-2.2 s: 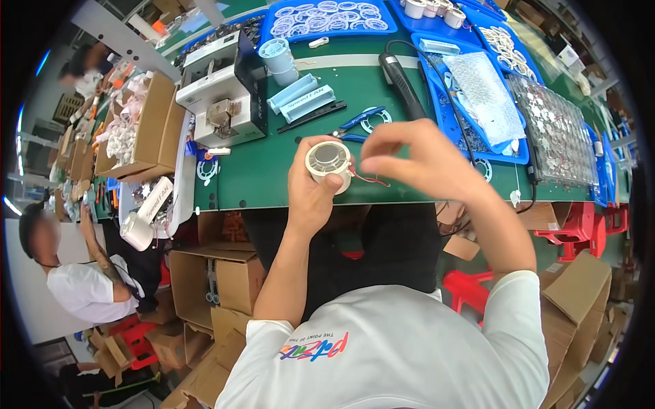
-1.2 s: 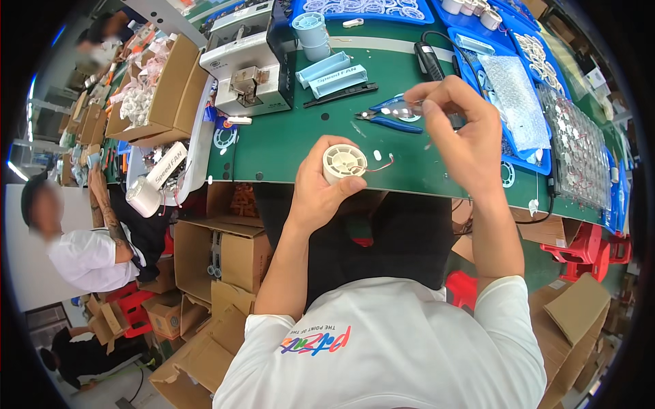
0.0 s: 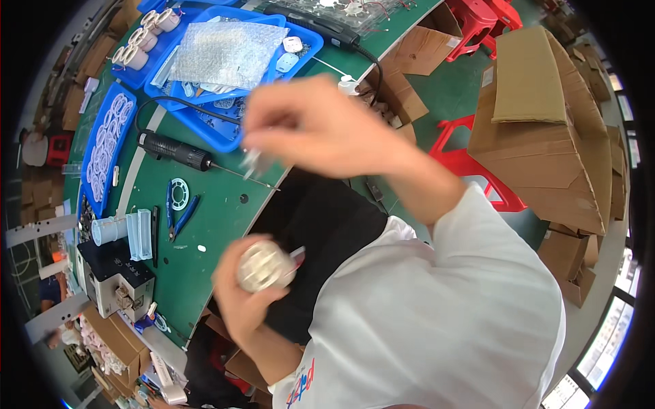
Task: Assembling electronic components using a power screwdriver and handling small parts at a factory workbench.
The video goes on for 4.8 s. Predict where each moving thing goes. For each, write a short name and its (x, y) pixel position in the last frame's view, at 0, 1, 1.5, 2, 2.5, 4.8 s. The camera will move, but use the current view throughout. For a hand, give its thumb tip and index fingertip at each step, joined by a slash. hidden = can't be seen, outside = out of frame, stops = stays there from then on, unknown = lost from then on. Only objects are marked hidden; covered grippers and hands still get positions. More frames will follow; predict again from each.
small round display board with wire: (253, 162) (240, 210) (274, 111) hidden hidden hidden
left hand: (297, 287)/(265, 240) (249, 223)/(236, 215) (230, 237)/(208, 220) (173, 295)/(168, 288) (177, 291)/(174, 286) unknown
right hand: (259, 146)/(263, 146) (260, 202)/(246, 186) (298, 118)/(291, 107) outside outside (97, 341)/(83, 354)

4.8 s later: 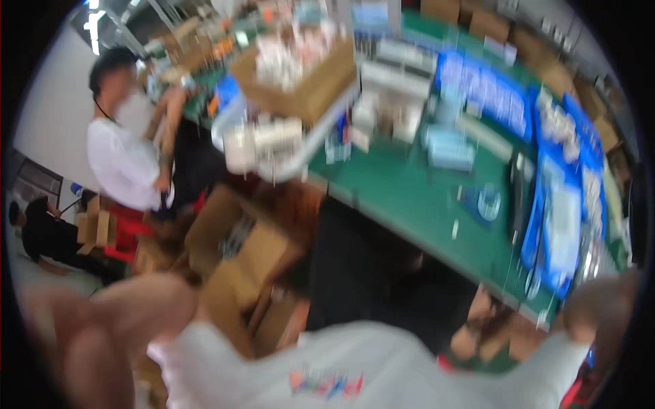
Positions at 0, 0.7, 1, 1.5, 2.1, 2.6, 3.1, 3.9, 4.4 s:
white handheld fan body: (261, 143) (246, 125) (358, 173) (435, 187) (428, 203) stops
long black circuit board: hidden hidden hidden (413, 224) (401, 259) (421, 253) (407, 252) (401, 248) (412, 253)
blue-handled wire cutters: (475, 200) (475, 200) (475, 200) (475, 200) (475, 200) (465, 200) (482, 198) (438, 241) (457, 237)
left hand: (75, 266)/(50, 200) (233, 135)/(222, 115) (335, 158)/(327, 113) (418, 212)/(420, 192) (407, 231)/(423, 230) (414, 230)/(424, 227) (417, 227)/(429, 229) (418, 225)/(428, 229) (425, 227)/(435, 233)
right hand: (557, 232)/(567, 211) (479, 239)/(485, 235) (403, 222)/(409, 165) (438, 219)/(433, 214) (441, 218)/(436, 230) (465, 212)/(470, 197) (487, 217)/(491, 189) (450, 258)/(453, 240) (454, 249)/(460, 228)

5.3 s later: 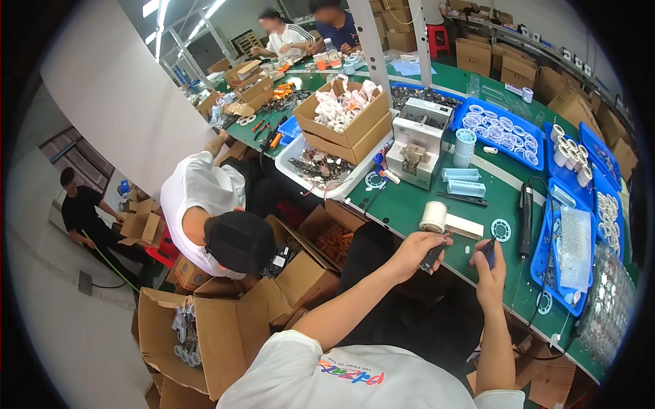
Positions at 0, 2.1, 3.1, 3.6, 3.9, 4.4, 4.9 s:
long black circuit board: (433, 256) hidden (422, 269) stops
blue-handled wire cutters: (489, 251) (455, 257) stops
right hand: (478, 257)/(478, 249) (460, 268)/(462, 254) (457, 267)/(461, 256) (454, 266)/(458, 250) (457, 265)/(462, 249) (456, 268)/(459, 256) (457, 266)/(459, 254)

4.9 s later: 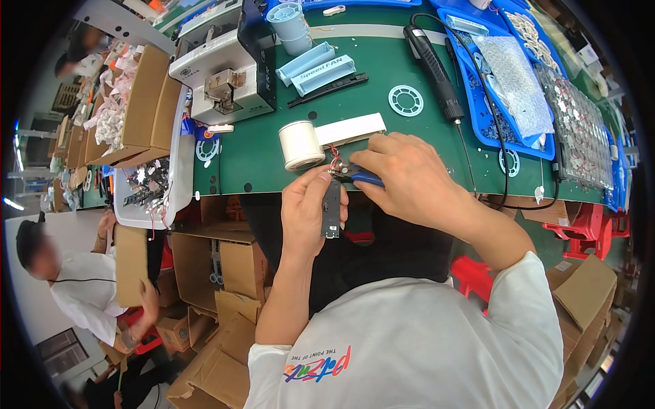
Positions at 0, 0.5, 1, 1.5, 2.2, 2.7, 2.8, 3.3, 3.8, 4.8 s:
white handheld fan body: (323, 138) (323, 138) (323, 138) (323, 138) (323, 138) (323, 138) (323, 138) (328, 136) (308, 110) (291, 142)
long black circuit board: (332, 209) (330, 208) (306, 230) (288, 216) outside outside hidden hidden hidden hidden
blue-handled wire cutters: (360, 176) (358, 177) (407, 135) (405, 119) (408, 132) stops
left hand: (325, 175)/(339, 167) (324, 175)/(337, 167) (306, 194)/(321, 187) (283, 193)/(285, 179) (249, 155)/(239, 140) (281, 144)/(262, 134) (285, 144)/(266, 133) (284, 143)/(264, 131) (259, 146)/(280, 137) (278, 147)/(305, 142)
right hand: (371, 179)/(364, 162) (369, 181)/(362, 163) (413, 153)/(403, 127) (406, 135)/(406, 107) (483, 12)/(480, 14) outside outside (372, 138)/(360, 121) (340, 137)/(344, 138) (345, 117)/(359, 139)

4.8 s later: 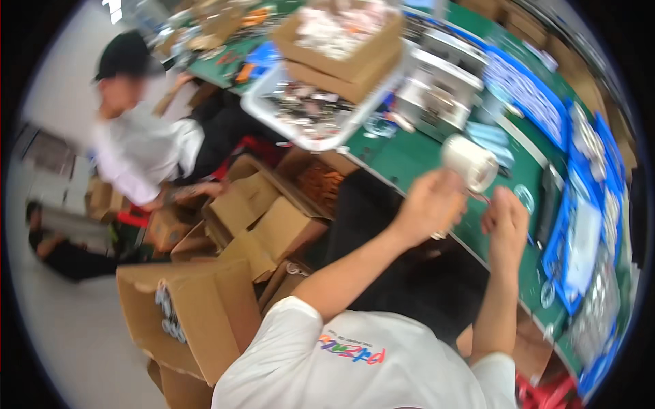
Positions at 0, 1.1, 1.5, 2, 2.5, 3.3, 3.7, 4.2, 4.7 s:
white handheld fan body: (458, 179) (444, 179) (444, 178) (451, 191) (454, 190) (448, 182) (454, 176) (439, 168) (461, 176)
orange cylindrical battery: hidden (435, 210) (435, 209) (435, 219) (441, 219) (439, 214) (434, 207) (429, 200) (459, 209)
left hand: (448, 174)/(460, 186) (431, 169)/(446, 184) (431, 167)/(446, 184) (437, 175)/(453, 200) (440, 176)/(455, 195) (437, 173)/(451, 188) (445, 178)/(453, 190) (431, 162)/(441, 170) (455, 167)/(460, 194)
right hand: (495, 192)/(492, 211) (462, 205)/(465, 191) (463, 205)/(466, 198) (491, 187)/(487, 184) (476, 207)/(477, 196) (449, 213)/(453, 196) (449, 223)/(451, 194) (427, 223)/(440, 177) (440, 227)/(453, 181)

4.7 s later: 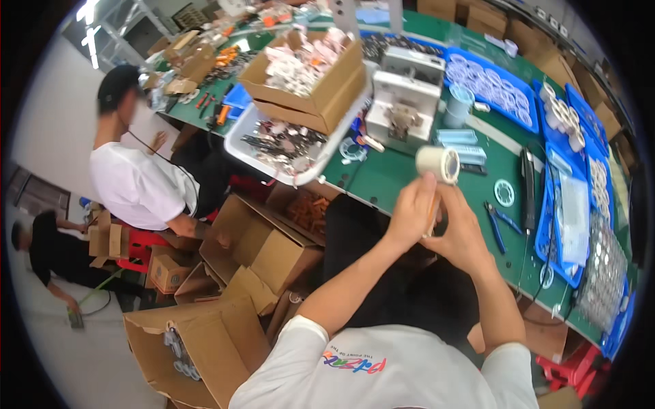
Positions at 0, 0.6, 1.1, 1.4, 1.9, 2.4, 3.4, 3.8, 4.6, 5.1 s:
white handheld fan body: (435, 183) (417, 173) (412, 173) (429, 186) (442, 196) (426, 184) (447, 182) stops
orange cylindrical battery: (439, 215) (421, 209) (444, 212) (482, 215) (504, 220) (491, 221) (473, 223) (473, 227) (480, 221) (475, 225)
left hand: (428, 175)/(438, 200) (402, 162)/(424, 179) (390, 162)/(419, 180) (427, 181)/(434, 194) (442, 195)/(428, 204) (419, 183)/(403, 198) (460, 230)/(466, 224) (458, 227)/(466, 224) (460, 236)/(472, 222) (454, 221)/(473, 212)
right hand: (424, 235)/(429, 189) (413, 221)/(426, 194) (442, 226)/(461, 211) (481, 228)/(503, 213) (504, 233)/(526, 220) (493, 235)/(514, 221) (472, 238)/(482, 218) (474, 239)/(481, 222) (478, 238)/(489, 218) (475, 242)/(486, 223)

